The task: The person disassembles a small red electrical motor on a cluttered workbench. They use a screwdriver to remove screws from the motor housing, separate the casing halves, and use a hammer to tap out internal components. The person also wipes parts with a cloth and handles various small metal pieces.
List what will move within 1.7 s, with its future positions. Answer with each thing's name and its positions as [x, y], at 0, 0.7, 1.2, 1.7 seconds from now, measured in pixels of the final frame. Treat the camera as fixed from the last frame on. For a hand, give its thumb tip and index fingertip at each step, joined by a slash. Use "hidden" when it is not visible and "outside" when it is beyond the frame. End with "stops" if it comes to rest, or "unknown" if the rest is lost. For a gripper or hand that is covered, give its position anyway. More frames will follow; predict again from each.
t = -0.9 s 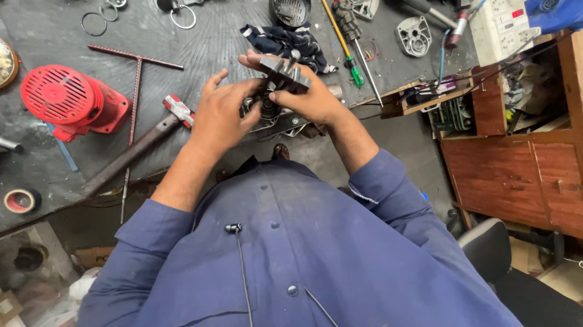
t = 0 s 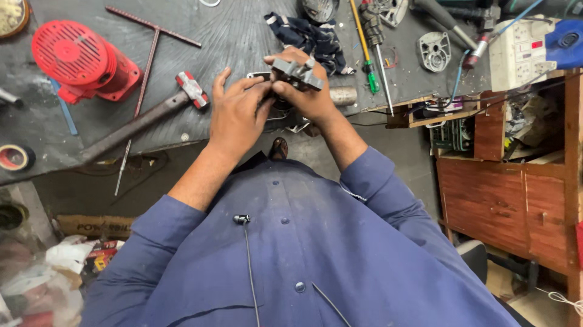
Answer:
left hand: [270, 102]/[270, 88] [253, 115]/[259, 83] [259, 118]/[254, 79] [268, 83]/[267, 52]
right hand: [273, 87]/[271, 66] [280, 80]/[289, 73] [274, 74]/[283, 75] [281, 71]/[285, 64]

